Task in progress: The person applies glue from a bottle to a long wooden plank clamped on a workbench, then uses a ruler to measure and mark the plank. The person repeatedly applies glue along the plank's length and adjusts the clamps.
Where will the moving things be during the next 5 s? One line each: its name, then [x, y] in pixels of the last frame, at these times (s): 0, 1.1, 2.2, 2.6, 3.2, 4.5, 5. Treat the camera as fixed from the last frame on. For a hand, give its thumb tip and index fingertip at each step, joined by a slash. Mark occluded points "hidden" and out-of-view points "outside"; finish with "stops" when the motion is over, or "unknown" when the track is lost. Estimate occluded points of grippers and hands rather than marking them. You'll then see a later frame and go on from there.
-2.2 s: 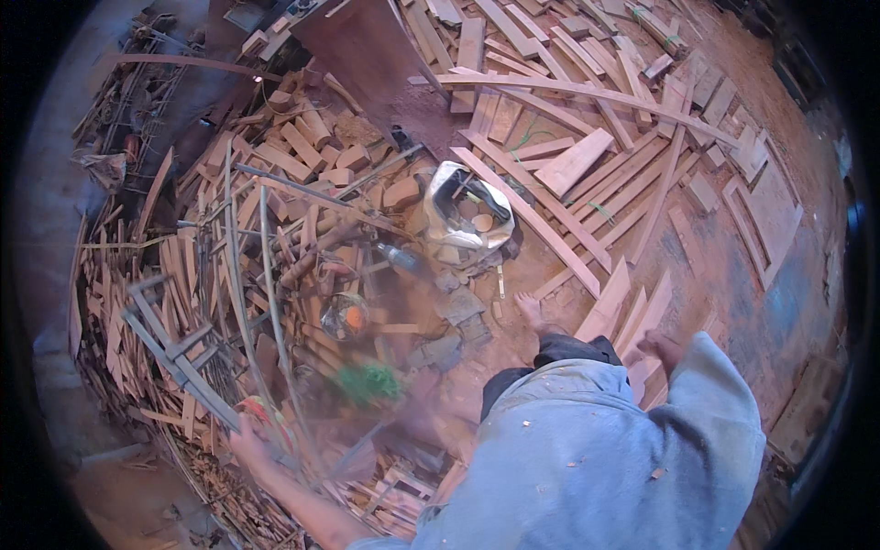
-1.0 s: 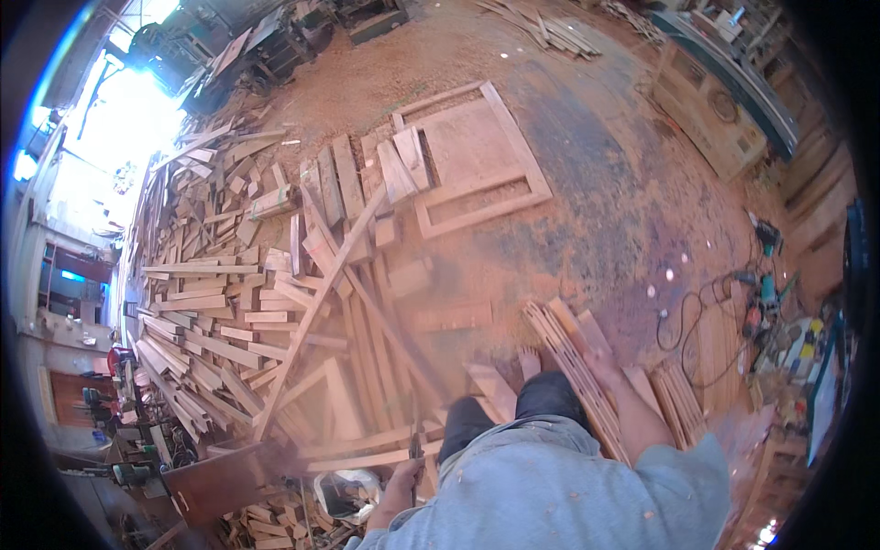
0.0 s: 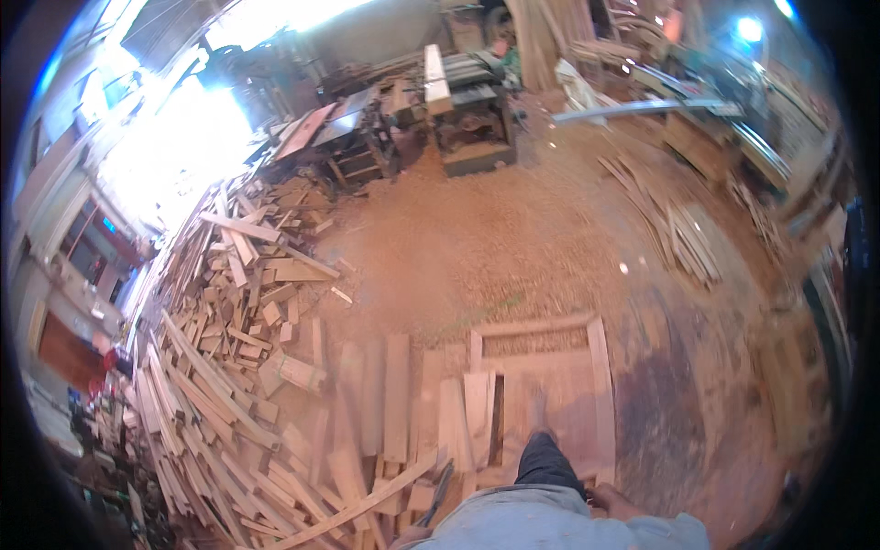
dark steel bar clamp: [440, 492] [379, 263] [395, 157] [400, 132] [415, 114] stops
left hand: [436, 525]/[432, 529] [379, 266]/[374, 275] [329, 132]/[324, 134] [358, 122]/[355, 120] [401, 121]/[396, 118] [415, 110]/[415, 114] [411, 107]/[417, 115]
right hand: [583, 491]/[583, 492] [505, 256]/[510, 266] [398, 173]/[402, 181] [419, 67]/[424, 68] [454, 87]/[459, 88] stops

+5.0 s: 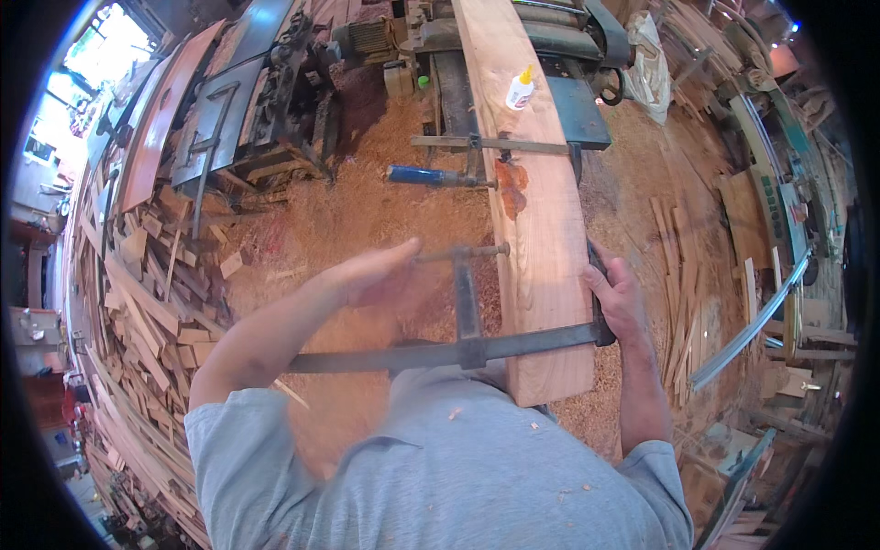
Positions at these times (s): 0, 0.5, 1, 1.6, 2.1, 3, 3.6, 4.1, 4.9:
dark steel bar clamp: [465, 349] [471, 354] [473, 355] [477, 362] stops
white glue bottle with yellow nozzle: [520, 89] [520, 89] [520, 89] [520, 89] [520, 89] [520, 89] [515, 97] [493, 222] [498, 214]
left hand: [412, 239]/[430, 270] [417, 278]/[414, 268] [425, 275]/[427, 292] [434, 307]/[434, 282] [451, 294]/[461, 288] [441, 170]/[452, 128] [525, 133]/[526, 112] [473, 232]/[499, 210] [479, 227]/[502, 206]
right hand: [586, 268]/[588, 242] [586, 269]/[587, 244] [589, 266]/[584, 255] [593, 261]/[581, 261] [597, 261]/[585, 259] [588, 264]/[577, 270] [592, 348]/[588, 333] [591, 344]/[589, 332] [589, 344]/[583, 347]

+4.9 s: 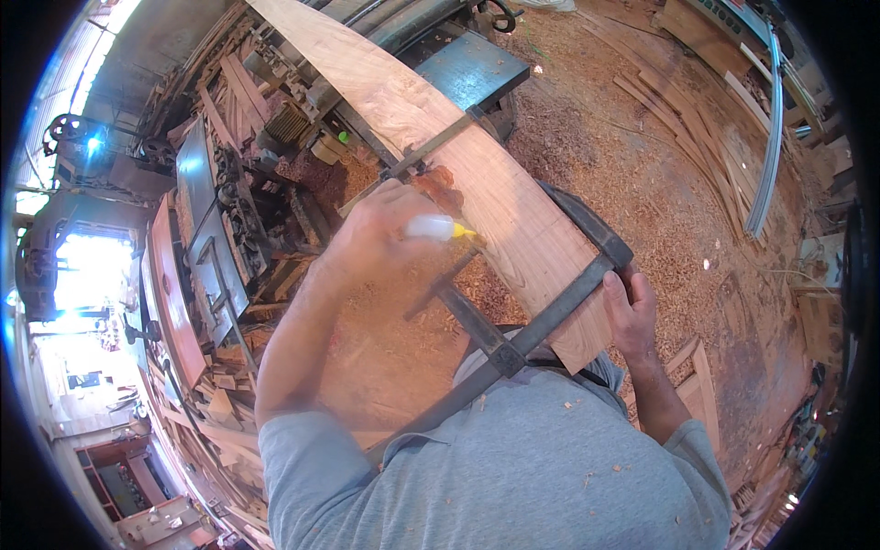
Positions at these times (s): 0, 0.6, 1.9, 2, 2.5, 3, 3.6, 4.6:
long grey steel bar clamp: [224, 294] [224, 294] [224, 294] [224, 294] [224, 294] [224, 294] hidden [204, 277]
white glue bottle with yellow nozzle: [437, 227] [422, 213] [450, 219] [442, 213] [424, 198] [409, 162] [501, 206] [501, 206]
left hand: [434, 245]/[437, 216] [427, 231]/[421, 202] [441, 237]/[455, 205] [436, 232]/[448, 201] [420, 214]/[425, 187] [424, 192]/[414, 160] [436, 243]/[412, 193] [240, 337]/[245, 345]
right hand: [611, 275]/[609, 280] [611, 275]/[609, 280] [612, 276]/[608, 273] [612, 276]/[609, 273] [613, 275]/[610, 277] [612, 282]/[610, 279] [640, 268]/[638, 255] [746, 215]/[733, 217]

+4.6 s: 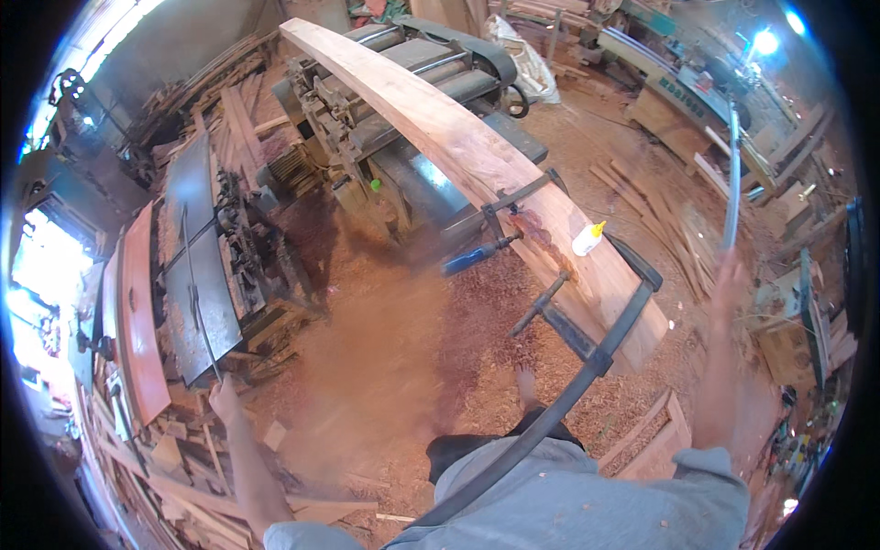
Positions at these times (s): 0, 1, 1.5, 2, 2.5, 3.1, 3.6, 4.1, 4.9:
long grey steel bar clamp: [194, 296] [387, 168] [385, 178] [388, 173] [407, 162] stops
left hand: [225, 375]/[230, 386] [284, 244]/[266, 241] [303, 249]/[290, 239] [403, 213]/[394, 214] [446, 192]/[422, 190] [401, 233]/[431, 267] [407, 219]/[402, 210] [376, 197]/[410, 222] [419, 249]/[415, 244]
right hand: [727, 249]/[715, 255] [488, 118]/[498, 122] [474, 119]/[479, 126] [476, 116]/[482, 128] [475, 117]/[481, 127] [473, 119]/[480, 126] [472, 119]/[480, 123] [473, 118]/[487, 118] [474, 116]/[459, 138]

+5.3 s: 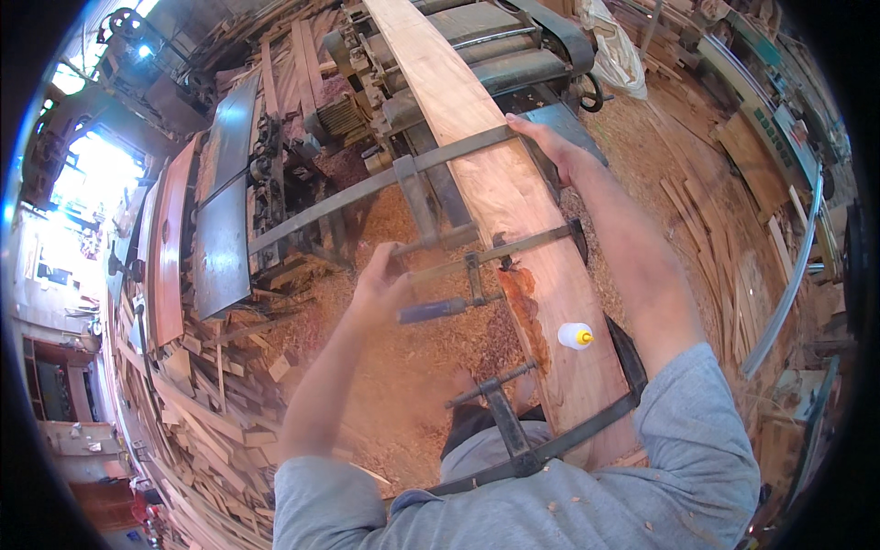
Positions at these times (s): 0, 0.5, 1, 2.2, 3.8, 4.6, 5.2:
white glue bottle with yellow nozzle: [575, 335] [575, 335] [505, 271] [453, 234] [458, 246] [477, 275] [478, 277]
left hand: [409, 277]/[404, 252] [449, 289]/[450, 250] [513, 286]/[510, 252] [463, 245]/[445, 227] [465, 255]/[450, 239] [479, 289]/[466, 267] [480, 288]/[467, 268]
right hand: [508, 116]/[495, 142] [511, 119]/[507, 135] [511, 124]/[531, 134] [508, 125]/[530, 133] unknown

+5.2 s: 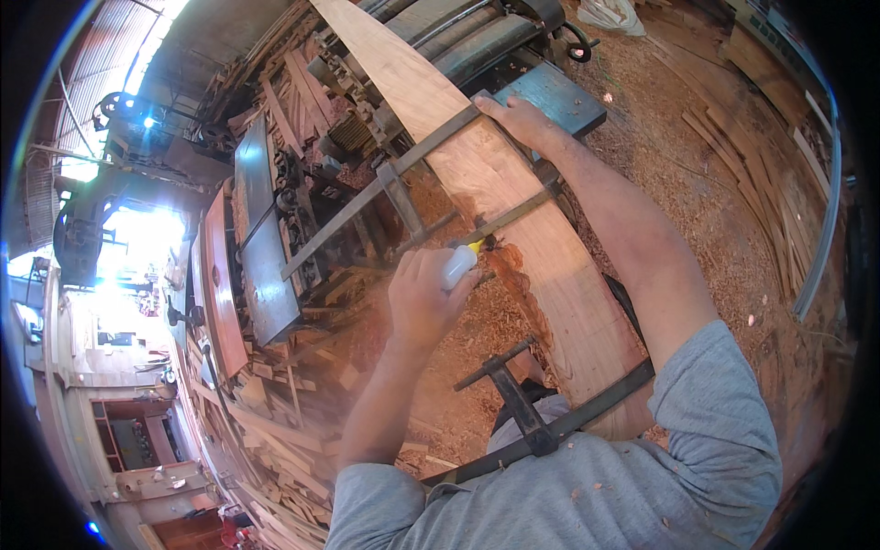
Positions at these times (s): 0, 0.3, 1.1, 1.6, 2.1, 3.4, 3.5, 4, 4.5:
white glue bottle with yellow nozzle: [461, 263] [460, 262] [475, 298] [447, 316] [347, 385] [375, 476] stops
left hand: [472, 271]/[452, 256] [471, 271]/[451, 256] [486, 306]/[470, 289] [464, 339]/[444, 307] [362, 400]/[344, 379] [384, 492]/[381, 468] stops
right hand: [475, 103]/[510, 103] [476, 104]/[510, 103] [476, 103]/[504, 98] [488, 89]/[497, 107] [648, 181]/[668, 179] [641, 334]/[667, 317] stops

